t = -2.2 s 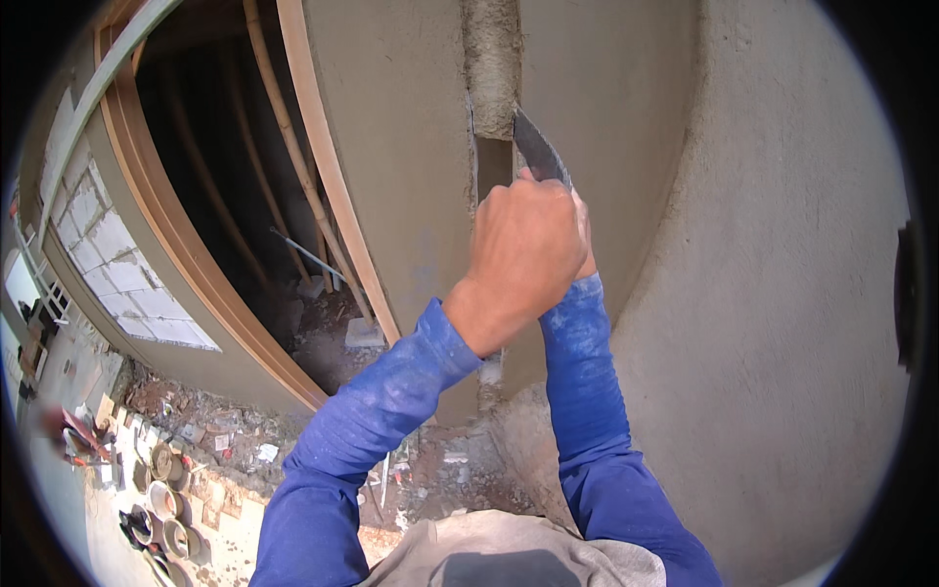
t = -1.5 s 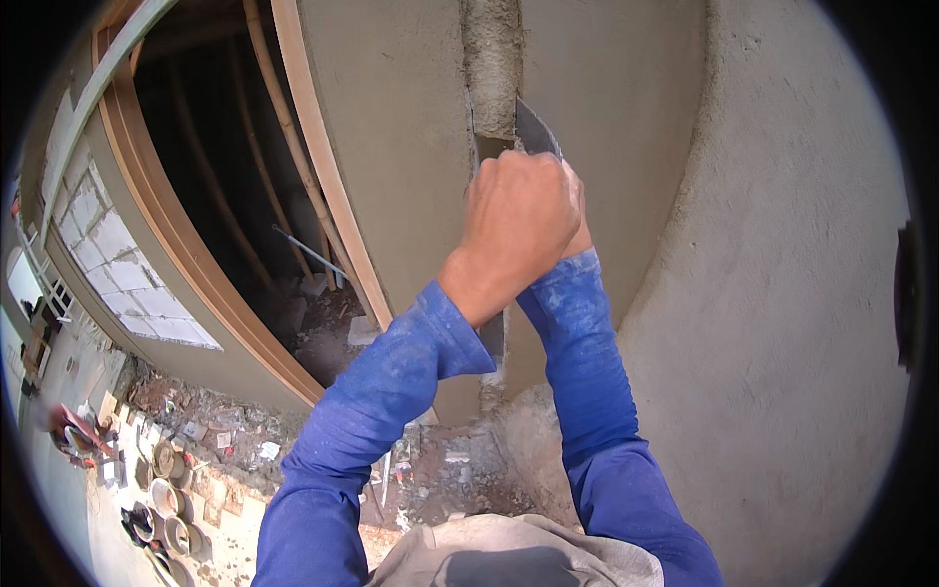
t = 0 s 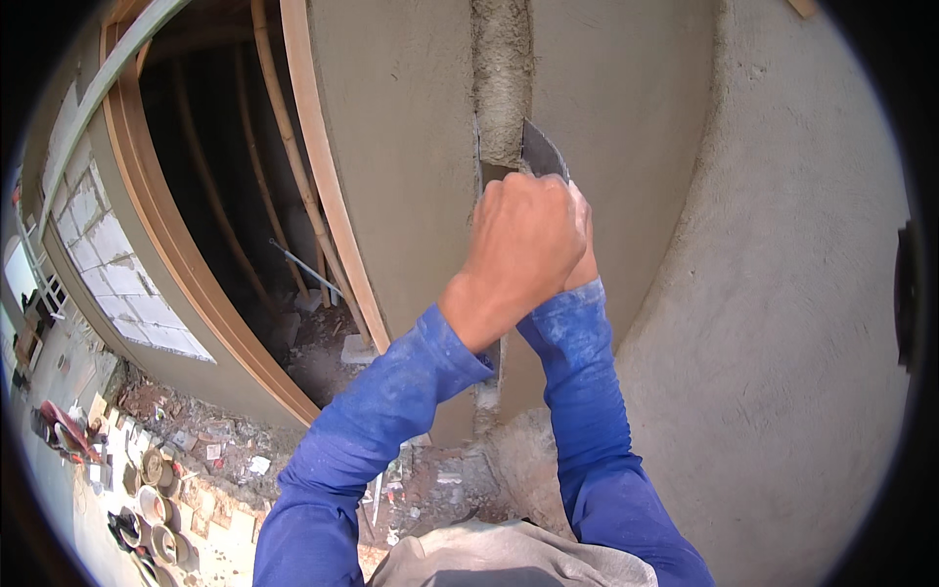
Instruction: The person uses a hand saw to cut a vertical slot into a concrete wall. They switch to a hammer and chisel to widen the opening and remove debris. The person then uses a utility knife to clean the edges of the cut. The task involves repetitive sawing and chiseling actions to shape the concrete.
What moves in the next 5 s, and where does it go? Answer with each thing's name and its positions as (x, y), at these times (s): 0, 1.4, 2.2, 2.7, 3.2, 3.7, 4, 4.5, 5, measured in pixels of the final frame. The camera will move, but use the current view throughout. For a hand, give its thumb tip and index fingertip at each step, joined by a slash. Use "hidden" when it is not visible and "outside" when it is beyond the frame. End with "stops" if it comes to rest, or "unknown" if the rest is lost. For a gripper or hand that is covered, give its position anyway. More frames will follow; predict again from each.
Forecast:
hand saw with yellow handle: (543, 156) (514, 298) (451, 424) (540, 426) (610, 374) (618, 369) (613, 352) stops
steel rod chisel: hidden (613, 491) (613, 491) (613, 491) (613, 491) (613, 491) (613, 491) (613, 491) (592, 499)
left hand: (568, 196)/(540, 210) (527, 353)/(508, 351) (383, 454)/(373, 450) (507, 415)/(492, 431) (626, 307)/(619, 328) (619, 326)/(605, 335) (576, 396)/(566, 400) (613, 486)/(599, 493) (586, 493)/(576, 490)
right hand: (554, 162)/(531, 179) (522, 274)/(501, 269) (470, 452)/(460, 449) (536, 538)/(540, 540) (560, 581)/(552, 586) (584, 549)/(585, 550) (637, 541)/(646, 540) (635, 549)/(647, 545) (624, 548)/(634, 542)

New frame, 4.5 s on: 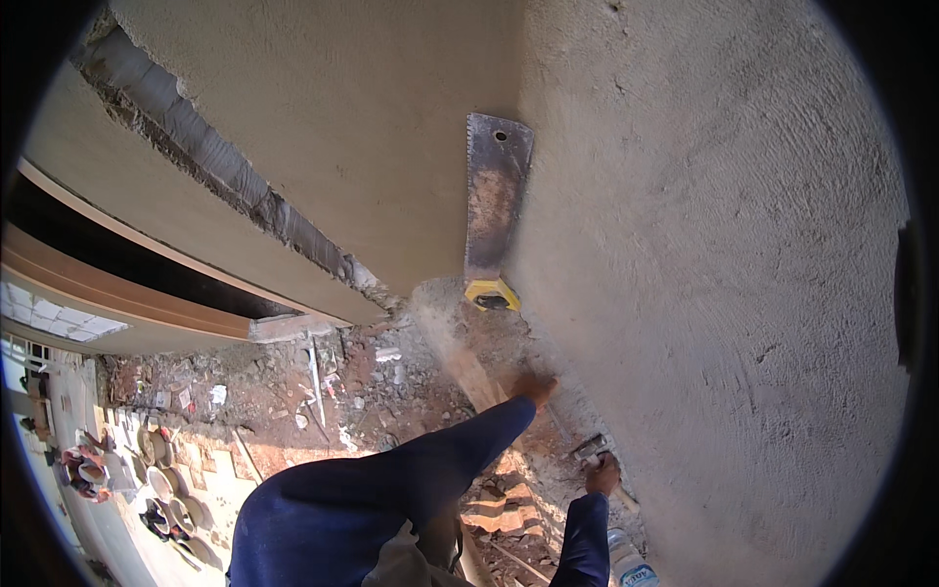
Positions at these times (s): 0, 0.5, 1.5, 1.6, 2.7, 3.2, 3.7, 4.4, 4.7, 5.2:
wooden-handled hammer: (606, 470) (591, 455) (59, 262) hidden hidden (105, 47) (90, 58) (28, 331) (154, 533) (189, 522)
steel rod chisel: (553, 415) (513, 414) hidden hidden hidden hidden hidden (71, 415) hidden (184, 412)
left hand: (554, 382)/(537, 387) (512, 397)/(502, 389) (279, 465)/(266, 465) (282, 477)/(280, 481) (291, 478)/(290, 484) (292, 482)/(286, 486) (292, 484)/(291, 487) (148, 367)/(144, 361) (77, 324)/(83, 297) (225, 330)/(253, 308)
right hand: (584, 464)/(599, 461) (573, 457)/(586, 450) (143, 246)/(193, 205) (79, 147)/(133, 108) (105, 51)/(149, 27) (141, 53)/(176, 27) (124, 55)/(160, 39) (135, 271)/(197, 269) (237, 442)/(318, 365) (267, 491)/(294, 459)

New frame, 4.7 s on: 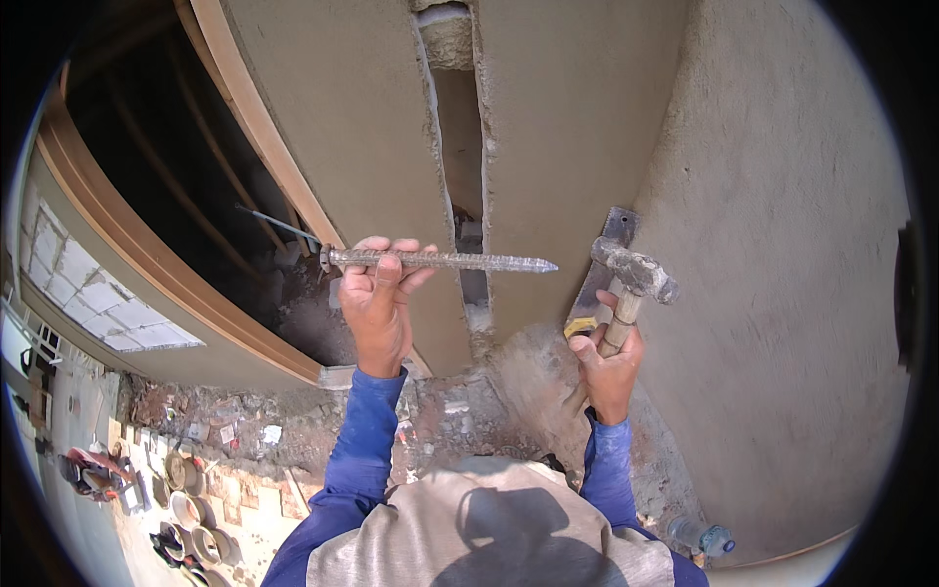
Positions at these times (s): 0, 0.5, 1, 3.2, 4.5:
wooden-handled hammer: (621, 317) (572, 380) (594, 340) (546, 197) (503, 118)
steel rod chisel: (437, 260) (501, 346) (467, 248) (361, 146) (284, 96)
left hand: (392, 267)/(393, 251) (476, 313)/(492, 303) (482, 252)/(476, 240) (375, 106)/(359, 111) (330, 90)/(241, 101)
right hand: (567, 337)/(596, 304) (529, 410)/(547, 383) (557, 355)/(573, 346) (536, 217)/(541, 217) (496, 130)/(500, 137)

